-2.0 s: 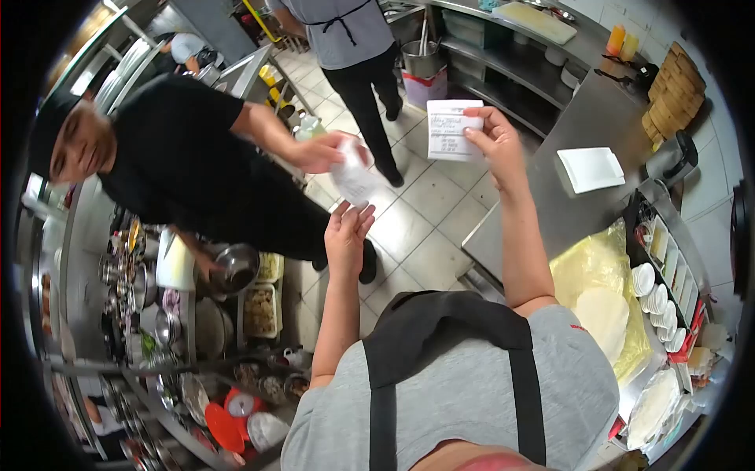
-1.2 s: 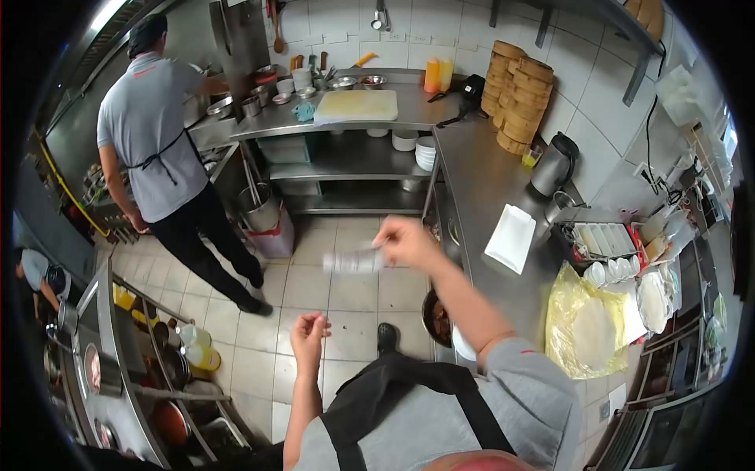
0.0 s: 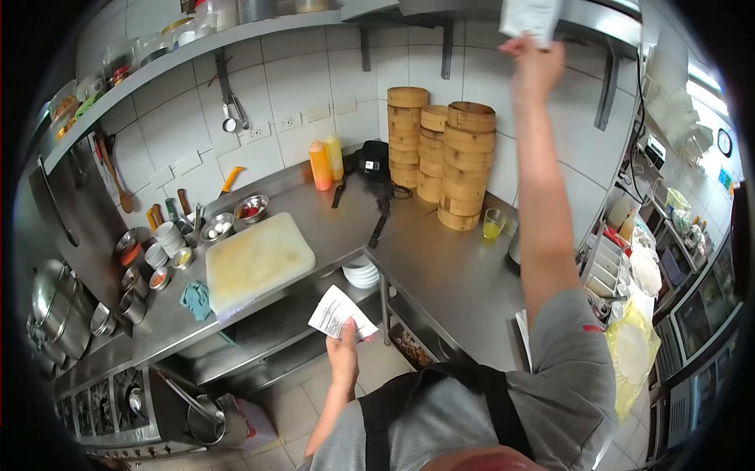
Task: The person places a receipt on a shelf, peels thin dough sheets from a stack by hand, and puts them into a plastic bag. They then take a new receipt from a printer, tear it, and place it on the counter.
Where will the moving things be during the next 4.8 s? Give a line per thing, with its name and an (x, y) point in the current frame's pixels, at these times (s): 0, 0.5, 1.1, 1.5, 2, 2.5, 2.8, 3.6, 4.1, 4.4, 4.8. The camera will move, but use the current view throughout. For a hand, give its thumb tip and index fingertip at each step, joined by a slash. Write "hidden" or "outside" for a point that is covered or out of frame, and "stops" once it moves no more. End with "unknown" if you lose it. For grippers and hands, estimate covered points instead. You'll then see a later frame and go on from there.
white printed receipt: (341, 314) (297, 274) (461, 21) (450, 19) hidden hidden hidden hidden hidden hidden hidden
white printed receipt: (530, 19) (414, 5) (417, 12) (417, 12) hidden hidden hidden hidden hidden hidden hidden
left hand: (350, 321)/(355, 318) (298, 275)/(304, 276) (374, 255)/(379, 251) (414, 291)/(419, 294) (508, 470)/(517, 463) outside (614, 469)/(611, 470) (666, 413)/(662, 413) (682, 359)/(678, 358) (688, 342)/(684, 342) (684, 305)/(680, 305)
right hand: (524, 31)/(530, 36) (410, 14)/(416, 15) (476, 19)/(476, 13) (482, 16)/outside (479, 426)/(485, 415) (636, 449)/(629, 425) (662, 438)/(656, 443) (649, 411)/(642, 424) (632, 444)/(631, 443) (648, 417)/(646, 417) (665, 328)/(663, 330)

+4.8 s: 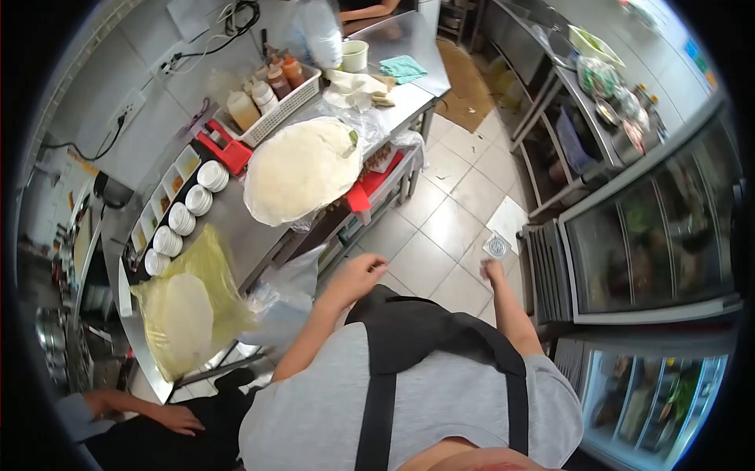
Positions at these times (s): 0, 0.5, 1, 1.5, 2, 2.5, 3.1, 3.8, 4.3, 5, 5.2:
thin round dough sheet: (303, 170) (303, 170) (295, 170) (292, 167) (296, 173) (294, 172) (290, 175) (280, 174) (275, 187) (272, 184) (270, 181)
left hand: (385, 271)/(383, 264) (282, 224)/(285, 229) (280, 217)/(284, 220) (282, 204)/(284, 210) (303, 183)/(289, 191) (309, 180)/(301, 186) (306, 175)/(309, 176) (291, 172)/(299, 174) (289, 177)/(296, 178) (298, 160)/(294, 162) (298, 162)/(295, 163)
right hand: (484, 261)/(480, 263) (368, 137)/(358, 144) (300, 187)/(300, 186) (316, 189)/(299, 189) (280, 159)/(279, 168) (325, 154)/(318, 155) (301, 157)/(302, 158) (287, 161)/(286, 165) (281, 164)/(281, 164) (275, 171)/(276, 175) (271, 165)/(272, 169)

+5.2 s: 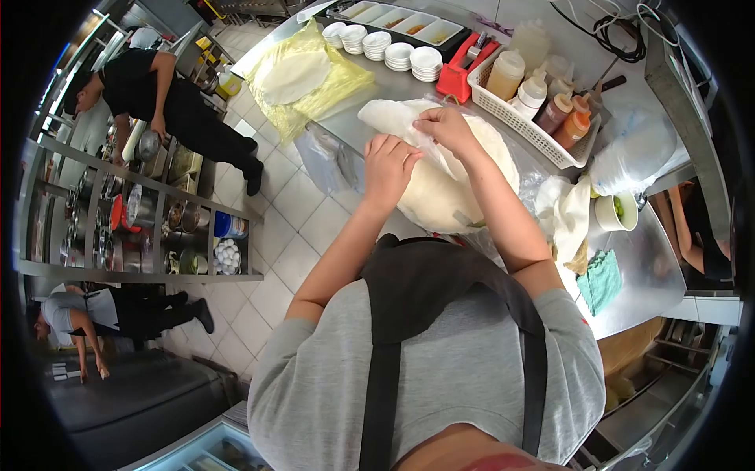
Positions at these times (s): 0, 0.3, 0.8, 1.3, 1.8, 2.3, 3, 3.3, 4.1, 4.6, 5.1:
thin round dough sheet: (410, 130) (409, 124) (465, 129) (457, 164) (456, 164) (464, 166) (463, 166) (459, 169) (463, 168) (464, 169) (456, 170)
left hand: (419, 158)/(415, 154) (413, 144)/(402, 133) (470, 127)/(465, 126) (412, 181)/(400, 165) (402, 184)/(392, 168) (406, 172)/(401, 157) (404, 160)/(397, 165) (397, 166)/(389, 167) (414, 146)/(404, 144) (410, 157)/(401, 145) (404, 144)/(396, 147)
right hand: (416, 126)/(416, 129) (417, 133)/(419, 132) (474, 117)/(487, 117) (414, 177)/(421, 177) (406, 176)/(409, 172) (411, 178)/(415, 168) (411, 164)/(416, 158) (416, 163)/(419, 161) (411, 162)/(416, 157) (412, 154)/(419, 148) (424, 135)/(427, 136)

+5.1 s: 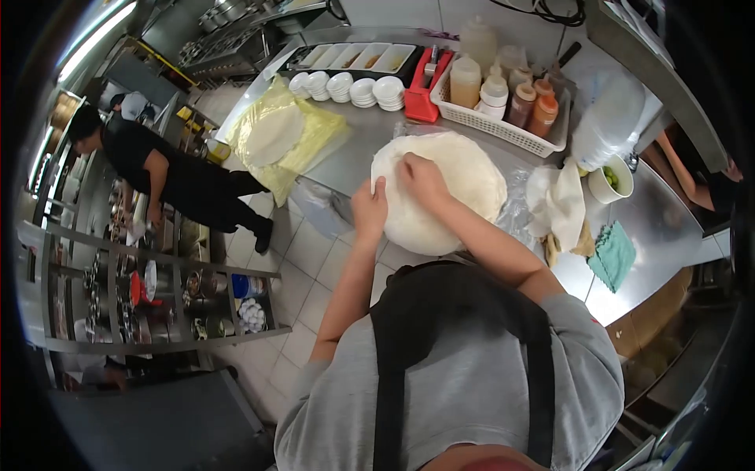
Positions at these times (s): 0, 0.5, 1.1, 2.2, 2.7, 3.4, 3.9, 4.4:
thin round dough sheet: (439, 191) (441, 193) (477, 167) (447, 198) (446, 196) (446, 197) (440, 202) (448, 194)
left hand: (383, 180)/(378, 183) (408, 160)/(412, 162) (427, 168)/(429, 168) (409, 183)/(403, 185) (421, 169)/(418, 168) (414, 166)/(412, 171) (412, 156)/(409, 158) (417, 168)/(399, 154)
right hand: (399, 166)/(403, 166) (419, 155)/(426, 160) (444, 169)/(449, 161) (455, 165)/(454, 161) (434, 171)/(438, 162) (432, 179)/(433, 171) (430, 168)/(433, 166) (452, 154)/(461, 156)

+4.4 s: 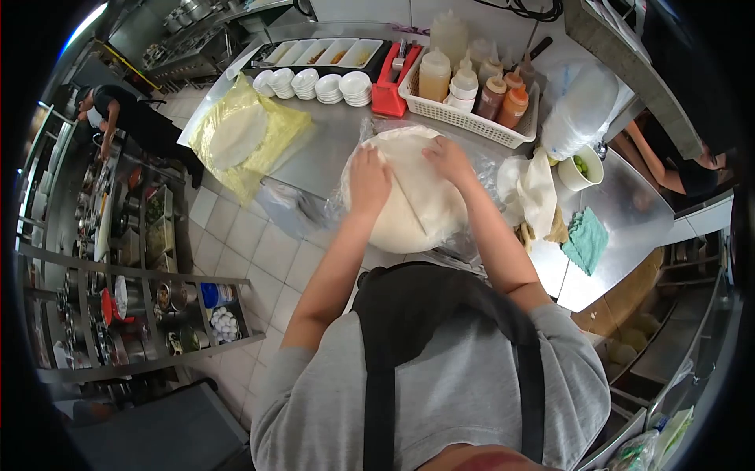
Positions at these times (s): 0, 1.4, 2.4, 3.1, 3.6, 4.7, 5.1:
thin round dough sheet: (415, 188) (566, 201) (537, 198) stops
thin round dough sheet: (389, 218) (414, 188) (416, 199) (253, 116) (249, 130) (242, 131) (239, 132)
left hand: (387, 163)/(368, 150) (398, 172)/(390, 158) (376, 198)/(381, 192) (243, 79)/(257, 75) (218, 136)/(213, 129) (216, 144)/(219, 150) (338, 163)/(329, 146)
right hand: (423, 147)/(431, 149) (590, 174)/(592, 188) (512, 153)/(513, 140) (426, 227)/(427, 215) (464, 262)/(468, 250) (484, 228)/(485, 223) (477, 201)/(479, 197)

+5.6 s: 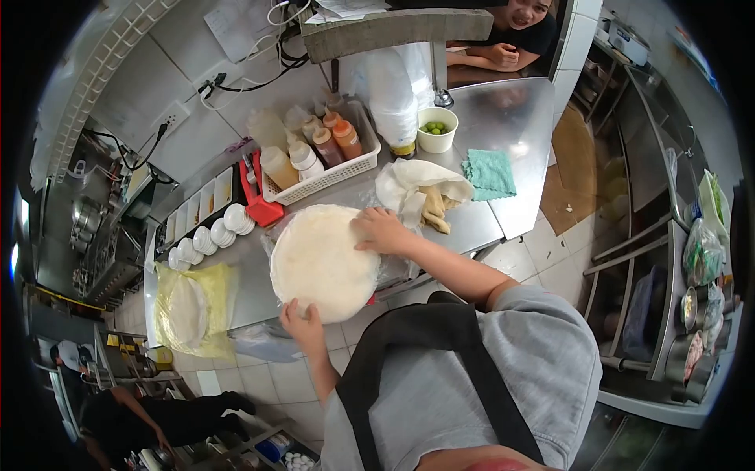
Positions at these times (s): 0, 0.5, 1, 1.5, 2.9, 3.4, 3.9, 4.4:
thin round dough sheet: (324, 263) (325, 263) (323, 264) (316, 271) (315, 264) (311, 273) stops
left hand: (310, 308)/(294, 300) (305, 312)/(291, 311) (306, 313)/(292, 310) (328, 253)/(321, 248) (324, 255)/(303, 247) (314, 210)/(312, 201) (418, 138)/(418, 132) (519, 151)/(525, 139)
right hand: (360, 247)/(355, 224) (362, 234)/(359, 221) (354, 225)/(347, 209) (317, 232)/(312, 230) (347, 251)/(348, 236) (354, 191)/(347, 188) (472, 144)/(469, 137) (590, 138)/(591, 128)

